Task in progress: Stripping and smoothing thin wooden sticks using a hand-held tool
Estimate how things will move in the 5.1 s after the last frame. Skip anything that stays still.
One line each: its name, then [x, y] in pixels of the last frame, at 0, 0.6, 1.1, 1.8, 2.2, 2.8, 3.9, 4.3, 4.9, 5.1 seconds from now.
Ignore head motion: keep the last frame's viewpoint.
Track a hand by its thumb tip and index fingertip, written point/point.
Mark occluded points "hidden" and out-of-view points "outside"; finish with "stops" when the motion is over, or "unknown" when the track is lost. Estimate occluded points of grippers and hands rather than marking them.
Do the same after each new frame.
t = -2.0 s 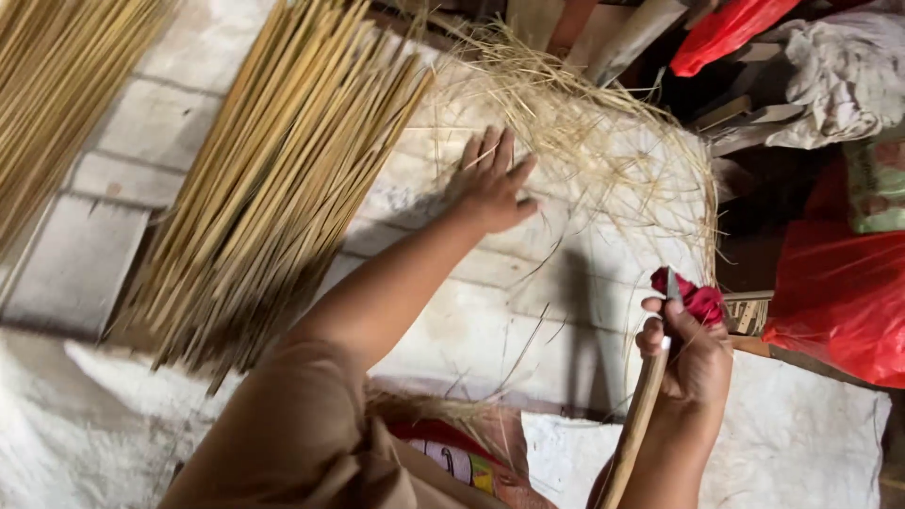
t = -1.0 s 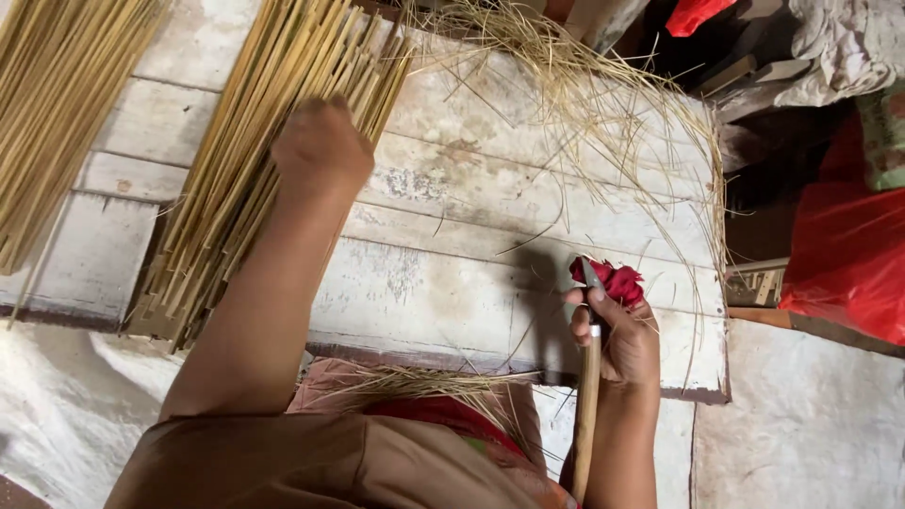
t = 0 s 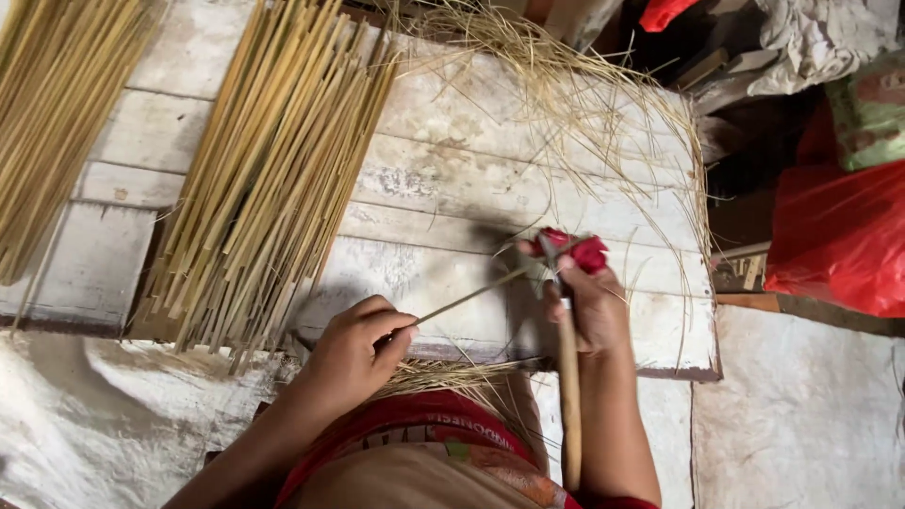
knife with long wooden handle: [567, 353] [589, 343] [571, 347] [560, 352] [603, 326] [529, 371] [503, 364] [475, 364] [511, 357] [482, 367]
thin bamboo stick: [460, 301] [470, 291] [466, 294] [468, 275] [471, 292] [466, 285] [448, 284] [427, 294] [420, 304] [413, 312]
left hand: [409, 334]/[416, 325] [388, 343]/[394, 334] [409, 340]/[414, 333] [402, 343]/[415, 318] [394, 358]/[412, 339] [404, 344]/[410, 329] [396, 326]/[401, 319] [400, 320]/[403, 307] [400, 326]/[402, 322] [403, 330]/[406, 326]
right hand: [559, 262]/[547, 242] [565, 236]/[556, 227] [545, 249]/[533, 237] [535, 298]/[530, 299] [587, 231]/[577, 214] [500, 300]/[501, 294] [459, 291]/[448, 257] [439, 305]/[428, 289] [479, 272]/[475, 257] [446, 303]/[436, 298]

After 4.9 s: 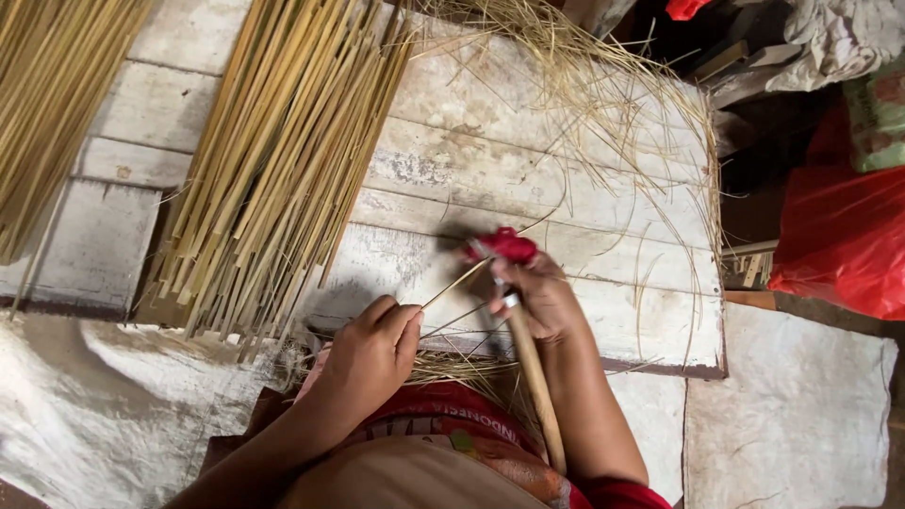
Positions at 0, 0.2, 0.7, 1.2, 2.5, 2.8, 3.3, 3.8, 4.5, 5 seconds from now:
knife with long wooden handle: [527, 353] [500, 362] [545, 354] [571, 344] [489, 360] [577, 320] [584, 305] [589, 305] [508, 350] [535, 340]
thin bamboo stick: [437, 297] [429, 305] [448, 306] hidden [479, 262] [480, 264] [484, 260] [476, 267] [464, 269] [464, 280]
left hand: [417, 320]/[418, 315] [418, 323]/[422, 319] [429, 324]/[432, 326] [408, 246]/[440, 250] [427, 305]/[428, 300] [411, 314]/[417, 308] [420, 318]/[425, 305] [412, 326]/[416, 321] [412, 329]/[430, 307] [407, 331]/[428, 330]
right hand: [497, 266]/[492, 251] [464, 297]/[453, 292] [515, 259]/[508, 249] [567, 259]/[549, 232] [452, 292]/[447, 288] [555, 214]/[550, 210] [571, 207]/[552, 186] [574, 201]/[560, 184] [467, 283]/[457, 252] [502, 263]/[508, 262]

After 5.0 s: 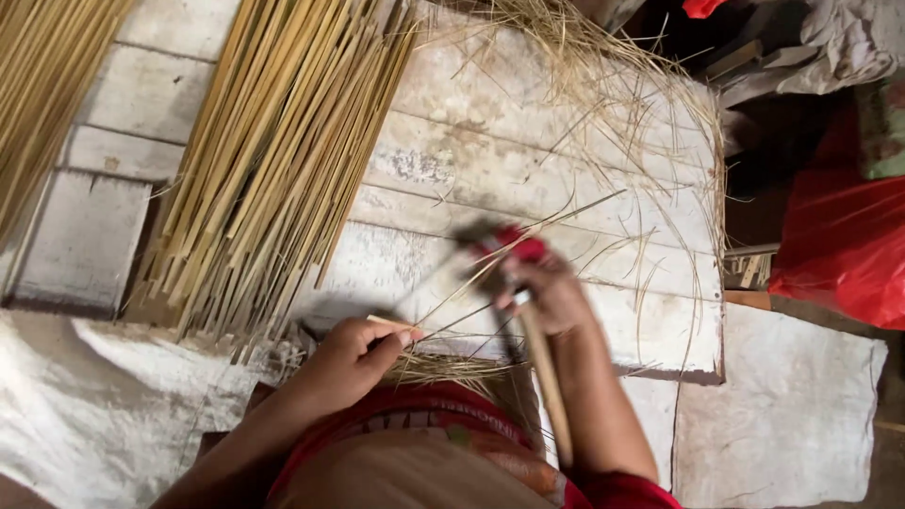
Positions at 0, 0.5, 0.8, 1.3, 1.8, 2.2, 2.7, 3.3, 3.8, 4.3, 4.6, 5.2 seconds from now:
knife with long wooden handle: [537, 346] [544, 344] [536, 347] [490, 365] [511, 356] [520, 354] [500, 357] [545, 345] [543, 337] [606, 321] [523, 272] [296, 216]
thin bamboo stick: [467, 284] [462, 280] [444, 290] [429, 298] [433, 294] [444, 291] [480, 254] [469, 254] [455, 266] [430, 260] hidden hidden
left hand: [407, 336]/[428, 333] [403, 331]/[425, 319] [427, 311]/[425, 322] [428, 311]/[428, 311] [429, 305]/[428, 304] [433, 311]/[432, 306] [405, 313]/[408, 311] [400, 304]/[403, 310] [365, 318]/[370, 324] [339, 316]/[346, 314] [189, 279]/[189, 279] [28, 201]/[3, 204]
right hand: [506, 267]/[512, 266] [513, 261]/[502, 241] [505, 255]/[500, 249] [450, 302]/[446, 297] [477, 279]/[474, 279] [488, 278]/[484, 272] [464, 287]/[454, 270] [517, 261]/[512, 258] [514, 251]/[508, 243] [608, 217]/[605, 206] [488, 163]/[480, 134] [112, 102]/[119, 95]

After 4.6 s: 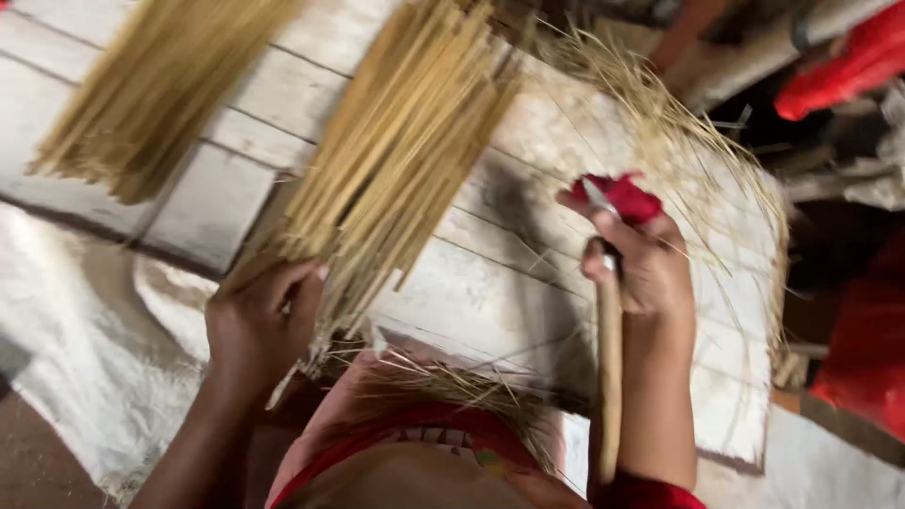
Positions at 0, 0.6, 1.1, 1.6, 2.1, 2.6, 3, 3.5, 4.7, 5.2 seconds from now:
knife with long wooden handle: [609, 322] [392, 225] [430, 232] [603, 357] [604, 412] [604, 410] [548, 417] [552, 416] [553, 408] [578, 403]
thin bamboo stick: hidden hidden hidden hidden hidden [523, 311] [574, 302] [586, 306] [577, 299] [575, 305]
left hand: [322, 264]/[322, 264] [179, 167]/[161, 165] [264, 170]/[254, 171] [363, 212]/[349, 202] [370, 223]/[368, 215] [438, 357]/[454, 340] [489, 348]/[495, 331] [494, 351]/[501, 340] [486, 355]/[500, 343] [488, 358]/[499, 356]
right hand: [597, 217]/[592, 189] [270, 99]/[276, 95] [333, 100]/[338, 97] [598, 256]/[588, 242] [604, 327]/[602, 317] [615, 312]/[590, 302] [519, 345]/[507, 349] [526, 344]/[510, 325] [534, 335]/[523, 321] [560, 331]/[550, 307]

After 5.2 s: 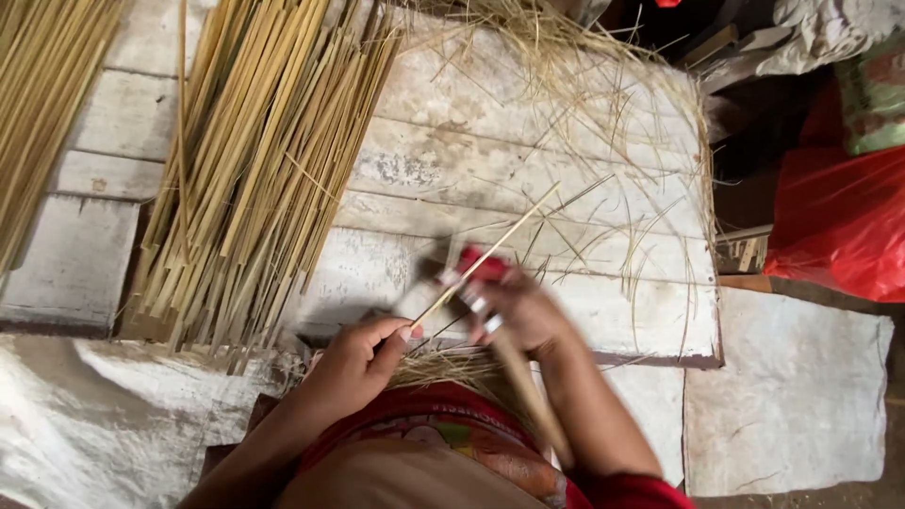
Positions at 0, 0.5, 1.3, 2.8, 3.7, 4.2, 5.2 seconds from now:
knife with long wooden handle: [509, 353] [484, 364] [624, 315] [542, 333] [489, 368] [546, 346] [570, 351]
thin bamboo stick: [484, 257] [491, 245] [488, 277] [458, 272] [430, 312] [397, 167] [453, 273]
left hand: [405, 335]/[422, 330] [407, 327]/[421, 309] [395, 345]/[408, 326] [379, 334]/[384, 316] [418, 328]/[425, 330] [393, 157]/[416, 174] [286, 314]/[307, 281]
right hand: [474, 288]/[463, 266] [451, 301]/[446, 291] [603, 226]/[593, 225] [509, 250]/[503, 249] [456, 307]/[451, 304] [533, 268]/[523, 241] [560, 259]/[543, 248]

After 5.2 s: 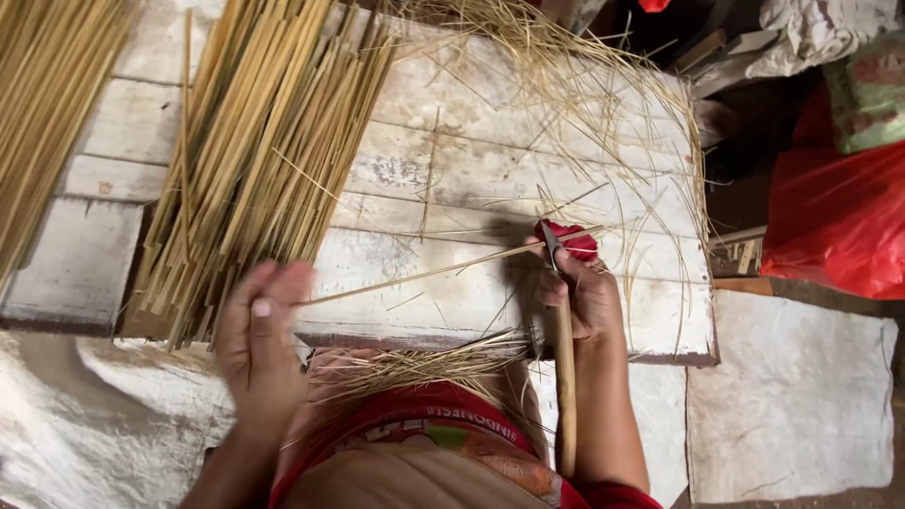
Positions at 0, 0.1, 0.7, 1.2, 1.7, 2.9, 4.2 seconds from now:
knife with long wooden handle: [564, 344] [564, 346] [562, 326] [479, 369] [490, 357] [481, 366] [594, 311]
thin bamboo stick: [450, 269] [451, 277] [468, 270] [478, 258] [467, 259] [462, 267] [464, 269]
left hand: [285, 301]/[306, 270] [342, 315]/[348, 266] [407, 326]/[413, 318] [415, 321]/[418, 313] [404, 326]/[409, 318] [400, 336]/[414, 315] [398, 335]/[401, 328]
right hand: [554, 254]/[537, 244] [547, 256]/[533, 247] [532, 234]/[523, 216] [448, 297]/[435, 284] [456, 289]/[448, 279] [477, 290]/[473, 259] [579, 224]/[570, 207]

